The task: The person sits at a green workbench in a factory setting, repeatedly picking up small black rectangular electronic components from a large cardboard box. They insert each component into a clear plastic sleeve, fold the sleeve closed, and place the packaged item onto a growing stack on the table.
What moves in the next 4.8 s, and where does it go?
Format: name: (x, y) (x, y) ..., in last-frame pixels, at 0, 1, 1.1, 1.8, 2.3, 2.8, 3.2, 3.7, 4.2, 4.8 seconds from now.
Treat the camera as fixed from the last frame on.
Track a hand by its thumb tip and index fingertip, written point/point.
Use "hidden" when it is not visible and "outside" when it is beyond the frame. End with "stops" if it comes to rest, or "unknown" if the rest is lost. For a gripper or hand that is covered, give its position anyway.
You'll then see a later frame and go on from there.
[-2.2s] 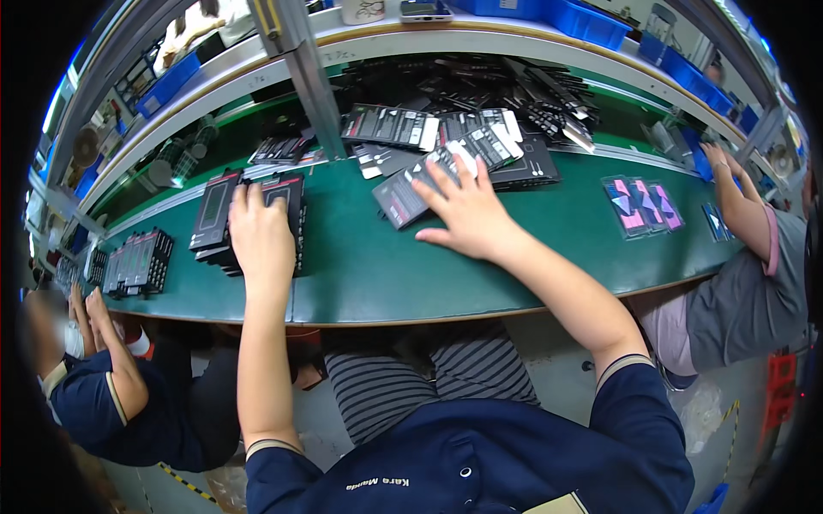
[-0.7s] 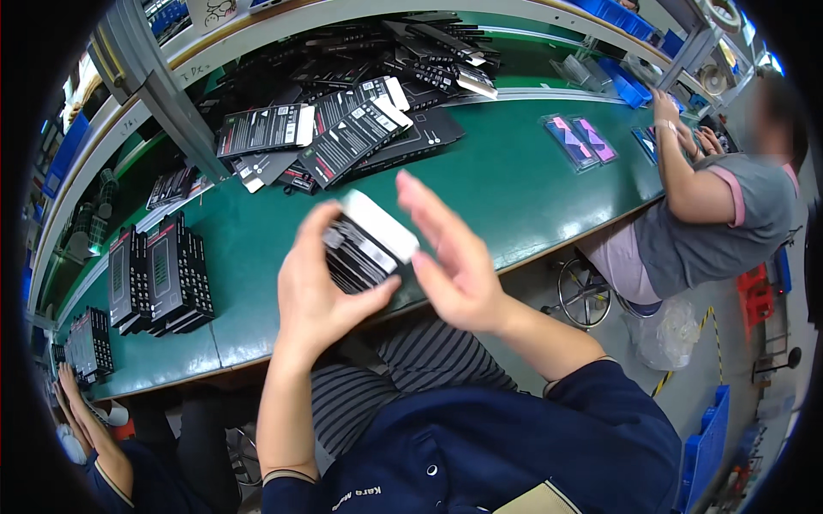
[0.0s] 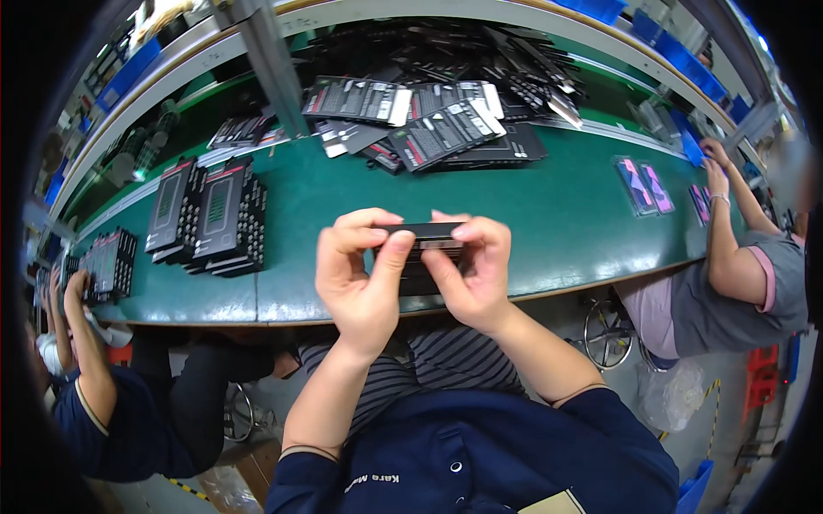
black retail battery box: (419, 254) (223, 196) (223, 196) (223, 196) (223, 196) (223, 196) (223, 196) (223, 196) (223, 196) hidden
black retail battery box: (446, 134) (363, 234) (377, 249) (397, 265) (394, 266) (424, 230) (408, 245) (408, 241) (362, 239) (209, 202)
black retail battery box: (499, 148) (499, 148) (499, 148) (499, 148) (499, 148) (499, 148) (499, 148) (499, 148) (499, 148) (465, 169)
battery in clear sleeve with pink label: (634, 185) (634, 185) (639, 186) (481, 254) (476, 252) hidden hidden hidden hidden hidden
left hand: (400, 235)/(377, 224) (411, 288)/(409, 221) (410, 310)/(421, 235) (432, 291)/(422, 228) (436, 289)/(437, 244) (450, 260)/(408, 192) (398, 216)/(370, 210) (390, 213)/(361, 212) (342, 227)/(319, 182) (422, 236)/(415, 181)
right hand: (429, 254)/(455, 233) (599, 156)/(612, 149) (618, 173)/(631, 166) (489, 281)/(489, 247) (475, 274)/(486, 242) (479, 231)/(471, 186) (438, 233)/(434, 212) (407, 255)/(439, 209) (400, 302)/(415, 291) (487, 208)/(473, 183)

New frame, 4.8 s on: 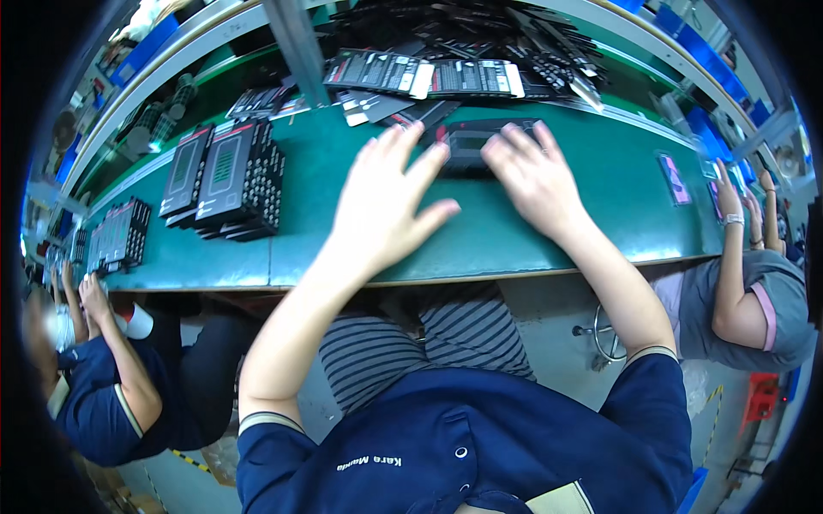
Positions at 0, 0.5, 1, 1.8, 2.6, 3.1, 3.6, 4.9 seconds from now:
black retail battery box: (486, 144) (481, 246) (421, 234) (438, 213) (313, 168) (224, 153) stops
black retail battery box: hidden (504, 143) (504, 143) (504, 143) (504, 143) (487, 149) (520, 172) (428, 230)
battery in clear sleeve with pink label: (674, 179) (663, 171) (508, 242) hidden hidden hidden hidden hidden
battery in clear sleeve with pink label: hidden hidden hidden hidden hidden hidden (650, 178) (522, 234)
left hand: (440, 205)/(435, 150) (447, 270)/(459, 229) (446, 270)/(438, 196) (429, 182)/(411, 167) (296, 164)/(268, 127) (499, 361)/(516, 333) (507, 402)/(511, 217) (456, 269)/(440, 196)
right hand: (506, 183)/(493, 158) (653, 182)/(667, 176) (520, 265)/(522, 236) (472, 201)/(468, 180) (425, 260)/(426, 235) (478, 191)/(489, 151) (544, 185)/(556, 157) (529, 258)/(526, 226)

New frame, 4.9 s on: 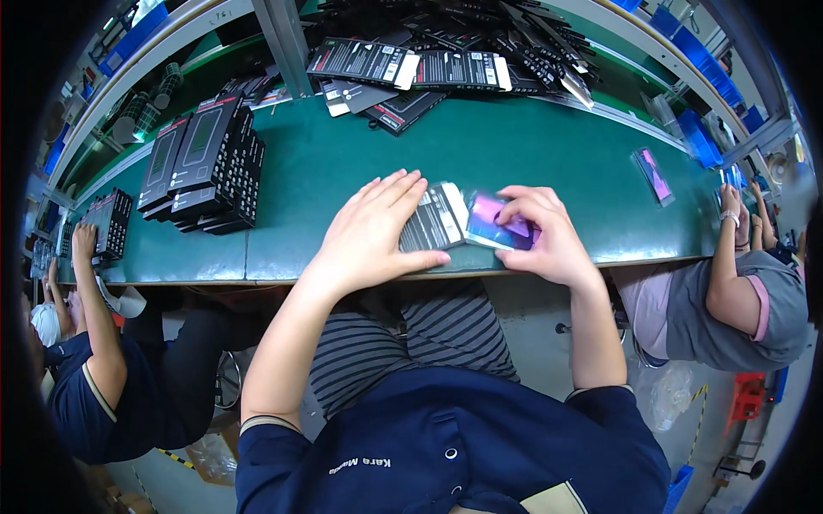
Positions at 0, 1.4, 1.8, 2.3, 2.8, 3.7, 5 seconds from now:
black retail battery box: (409, 224) (415, 213) (426, 219) (296, 184) (289, 194) stops
black retail battery box: (404, 109) (404, 109) (404, 109) (402, 111) (457, 241) (411, 238) (420, 220)
left hand: (436, 264)/(422, 189) (406, 188)/(379, 178) (402, 211)/(358, 179) (332, 189)/(318, 163) (439, 288)/(452, 238) (442, 265)/(445, 189) (426, 215)/(398, 209)
right hand: (512, 253)/(510, 221) (450, 211)/(456, 190) (421, 239)/(459, 211) (403, 158)/(408, 123) (635, 163)/(651, 157) (490, 258)/(454, 217) (440, 235)/(494, 216)

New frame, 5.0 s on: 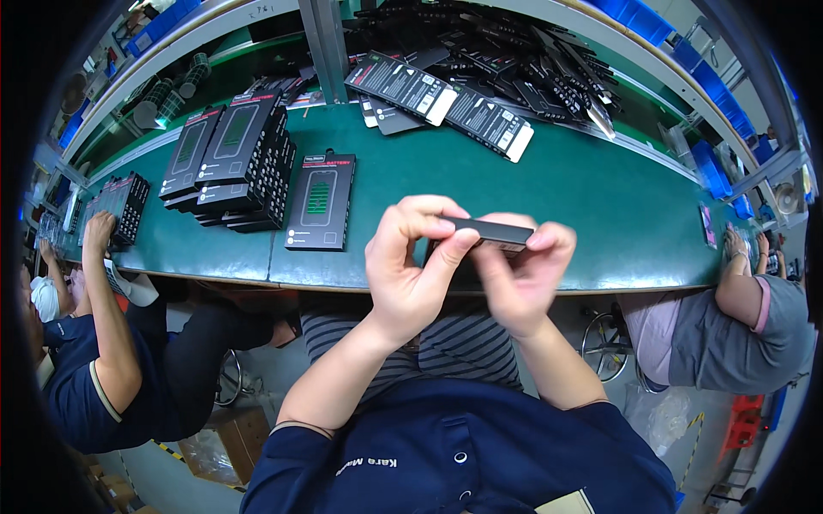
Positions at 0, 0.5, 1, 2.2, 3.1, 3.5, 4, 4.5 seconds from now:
black retail battery box: (478, 242) (324, 193) (305, 172) (282, 177) (282, 177) (282, 177) (282, 177) hidden
black retail battery box: (400, 87) (400, 87) (403, 85) (472, 237) (480, 203) (459, 217) (392, 211) (281, 177)
black retail battery box: hidden hidden hidden (399, 138) (399, 138) (399, 138) (399, 138) (429, 200)
left hand: (462, 234)/(439, 227) (333, 209)/(330, 178) (332, 200)/(336, 174) (458, 281)/(471, 218) (484, 260)/(458, 181) (433, 197)/(411, 187) (377, 200)/(363, 169) (356, 211)/(335, 165)
right hand: (472, 253)/(526, 240) (408, 216)/(407, 171) (425, 129)/(421, 95) (605, 207)/(622, 196) (506, 255)/(494, 200) (471, 212)/(476, 190) (399, 277)/(414, 272) (452, 238)/(454, 176)

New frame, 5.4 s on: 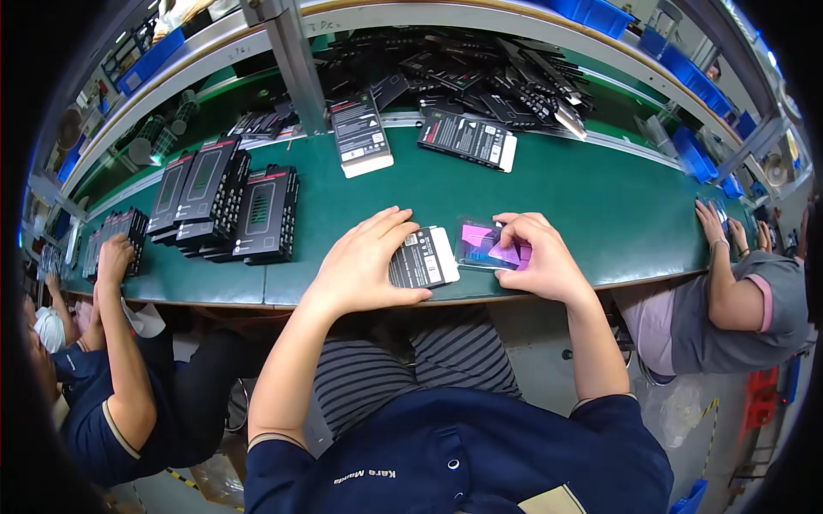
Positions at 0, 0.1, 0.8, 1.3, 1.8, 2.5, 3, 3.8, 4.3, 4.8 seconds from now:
black retail battery box: (401, 260) (401, 258) (403, 235) (400, 237) (381, 187) hidden hidden hidden hidden hidden
battery in clear sleeve with pink label: (492, 247) (490, 230) hidden hidden hidden hidden hidden hidden hidden hidden
left hand: (423, 291)/(411, 224) (422, 290)/(407, 225) (417, 225)/(381, 204) (390, 217)/(376, 203) (362, 293)/(328, 257) outside outside outside outside outside
right hand: (503, 270)/(512, 245) (501, 262)/(510, 237) (437, 221)/(419, 201) (440, 219)/(450, 205) (389, 204)/(407, 202) (287, 240)/(282, 251) (368, 240)/(364, 242) (371, 205)/(365, 209) (365, 205)/(359, 212) (359, 208)/(356, 216)

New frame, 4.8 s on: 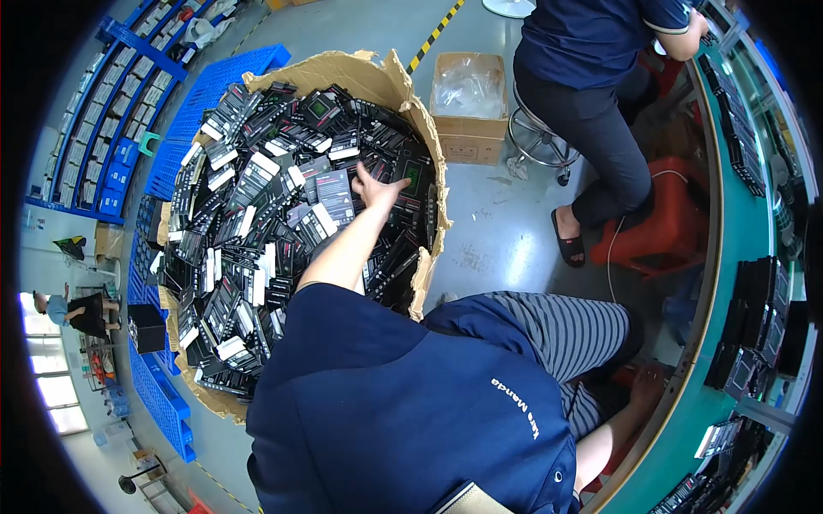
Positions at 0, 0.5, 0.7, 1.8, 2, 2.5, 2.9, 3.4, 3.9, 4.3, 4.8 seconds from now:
bunch of flat black retail boxes: (404, 176) (405, 178) (403, 179) (393, 152) (391, 150) (390, 151) (382, 155) (378, 148) (357, 127) (326, 70) (767, 156)
left hand: (407, 184)/(356, 168) (411, 188)/(392, 183) (409, 196)/(383, 179) (399, 165)/(369, 161) (400, 162)/(380, 159) (398, 165)/(366, 165) (395, 164)/(367, 160) (404, 165)/(357, 155) (385, 140)/(327, 131) (365, 89)/(293, 76) (731, 211)/(751, 56)
right hand: (665, 374)/(660, 366) (660, 372)/(657, 361) (661, 373)/(658, 364) (657, 371)/(653, 366) (655, 371)/(651, 366) (654, 371)/(651, 364) (652, 372)/(650, 364) (650, 366)/(647, 360) (648, 366)/(647, 359) (644, 376)/(647, 362) (618, 375)/(612, 366)

